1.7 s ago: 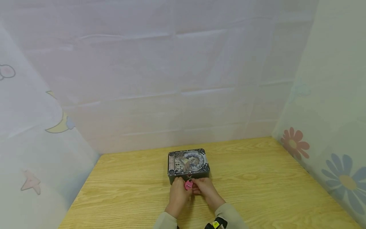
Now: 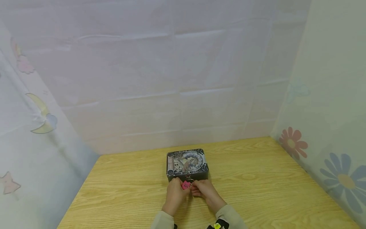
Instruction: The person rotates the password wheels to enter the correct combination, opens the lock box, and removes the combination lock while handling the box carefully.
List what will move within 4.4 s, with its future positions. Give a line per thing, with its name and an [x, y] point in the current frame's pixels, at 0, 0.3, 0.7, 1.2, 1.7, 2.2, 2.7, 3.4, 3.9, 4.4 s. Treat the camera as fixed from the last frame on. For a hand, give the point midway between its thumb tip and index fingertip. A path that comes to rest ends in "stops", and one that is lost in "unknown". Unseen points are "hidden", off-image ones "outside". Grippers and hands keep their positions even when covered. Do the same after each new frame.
pink combination padlock: [186, 185] [187, 186] [188, 186] [190, 186] [191, 187] [192, 188] [191, 187] [185, 187] [181, 189] [173, 190]
left hand: [189, 190] [190, 191] [192, 191] [193, 192] [195, 192] [195, 194] [194, 193] [189, 193] [181, 191] [175, 193]
right hand: [195, 187] [196, 187] [198, 184] [199, 182] [200, 182] [200, 184] [198, 184] [193, 187] [187, 188] [179, 189]

